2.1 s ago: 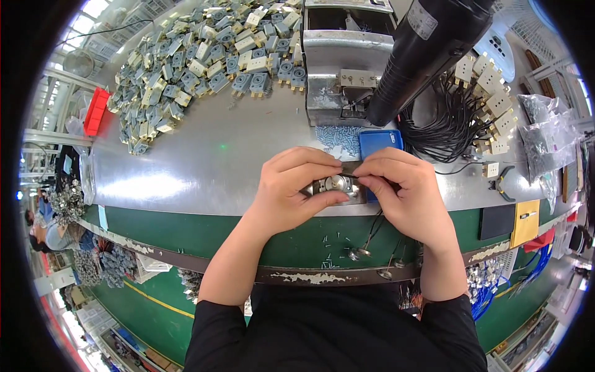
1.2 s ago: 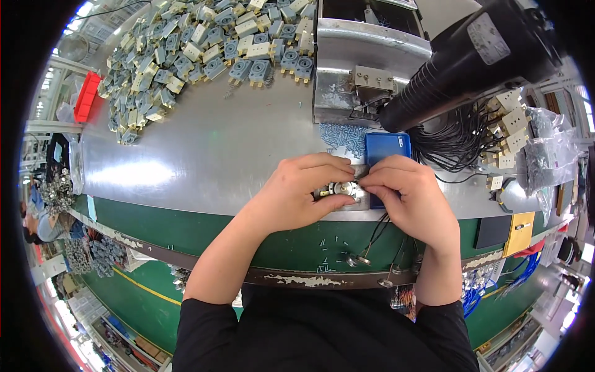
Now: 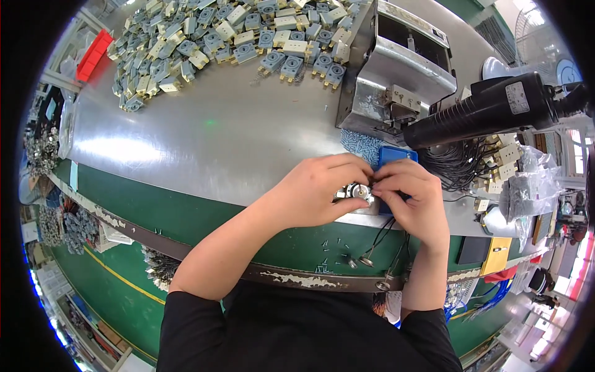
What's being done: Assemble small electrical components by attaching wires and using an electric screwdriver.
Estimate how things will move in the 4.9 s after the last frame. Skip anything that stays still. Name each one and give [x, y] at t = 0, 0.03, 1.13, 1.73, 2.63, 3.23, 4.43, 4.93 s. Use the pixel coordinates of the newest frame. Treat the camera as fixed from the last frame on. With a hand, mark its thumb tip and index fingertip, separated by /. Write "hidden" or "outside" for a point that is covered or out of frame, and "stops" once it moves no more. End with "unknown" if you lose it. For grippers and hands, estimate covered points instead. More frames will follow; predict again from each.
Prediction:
black electric screwdriver: [483, 112] [483, 112] [483, 112] [506, 96] [499, 83] [494, 162] [481, 200] [479, 203]
right hand: [382, 192]/[378, 184] [382, 194]/[379, 186] [463, 195]/[466, 163] [566, 138]/[488, 40] [557, 113]/[481, 41] [554, 213]/[473, 76] [523, 274]/[481, 109] [515, 280]/[482, 117]

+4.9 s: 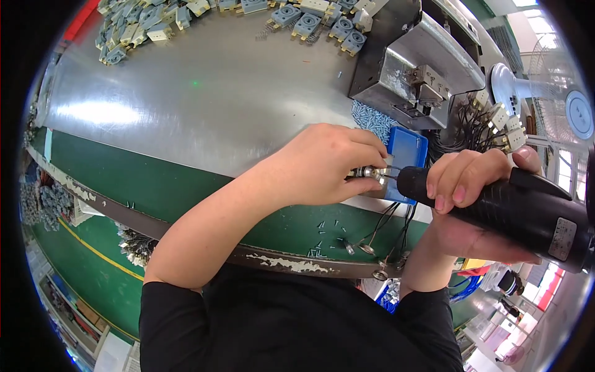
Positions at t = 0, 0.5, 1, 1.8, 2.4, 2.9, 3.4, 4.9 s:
black electric screwdriver: [504, 206] [505, 203] [494, 210] [508, 175] [497, 199] [520, 176] [491, 205] [535, 91]
right hand: [533, 287]/[529, 125] [536, 278]/[522, 130] [517, 288]/[499, 170] [547, 261]/[504, 95] [540, 266]/[494, 138] [561, 256]/[530, 111] [543, 268]/[496, 129] unknown

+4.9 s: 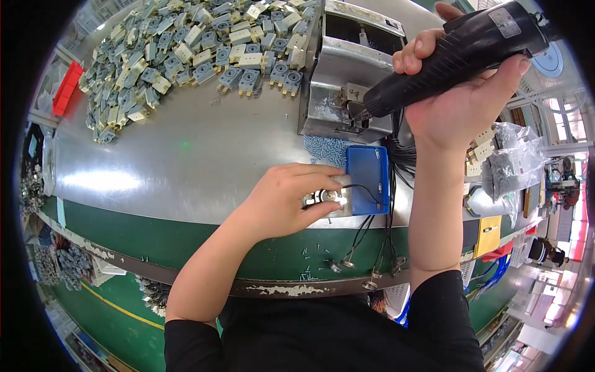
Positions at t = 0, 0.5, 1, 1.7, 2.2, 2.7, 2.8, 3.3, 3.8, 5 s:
black electric screwdriver: [460, 56] [455, 55] [448, 117] [436, 169] [421, 185] [471, 62] [462, 54] [446, 46] [458, 67] [470, 122]
left hand: [333, 209]/[335, 189] [335, 208]/[334, 190] [336, 205]/[336, 187] [335, 206]/[335, 187] [335, 206]/[336, 187] [335, 208]/[336, 189] [334, 208]/[335, 190] [334, 209]/[335, 189] [333, 208]/[337, 185] [333, 196]/[333, 185]
right hand: [526, 56]/[435, 11] [529, 85]/[425, 11] [549, 156]/[396, 52] [526, 232]/[398, 122] [513, 259]/[381, 127] [559, 107]/[450, 7] [550, 87]/[440, 5] [521, 57]/[416, 10] [550, 89]/[420, 12] [572, 182]/[407, 25]

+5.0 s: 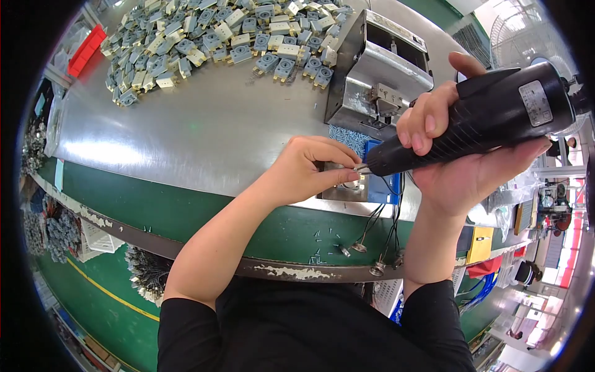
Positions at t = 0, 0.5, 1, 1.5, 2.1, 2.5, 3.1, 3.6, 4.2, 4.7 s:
black electric screwdriver: [479, 116] [479, 113] [475, 114] [469, 116] [467, 128] [444, 124] [423, 128] [408, 156] [447, 134] [450, 109]
left hand: [353, 180]/[354, 170] [350, 180]/[347, 170] [353, 181]/[354, 172] [352, 182]/[353, 174] [349, 183]/[345, 173] [352, 196]/[353, 173] [353, 193]/[348, 174] [352, 193]/[350, 175] [350, 194]/[350, 176] [351, 200]/[355, 182]
right hand: [554, 163]/[442, 45] [561, 181]/[447, 49] [565, 180]/[427, 43] [544, 157]/[426, 51] [540, 171]/[436, 59] [534, 189]/[419, 63] [518, 175]/[406, 65] [507, 217]/[398, 114] [536, 180]/[426, 53] [495, 143]/[475, 89]

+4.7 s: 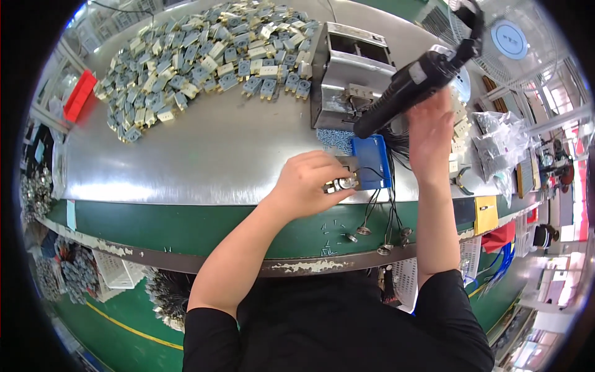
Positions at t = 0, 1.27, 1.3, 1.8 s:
small cream and metal switch component with black wire: [341, 184] [471, 130] [469, 131] [458, 149]
left hand: [347, 191]/[347, 173] [336, 193]/[337, 186] [337, 196]/[338, 191] [338, 206]/[337, 204]
right hand: [455, 107]/[432, 67] [453, 135]/[463, 130] [461, 133]/[469, 130] [465, 156]/[472, 148]

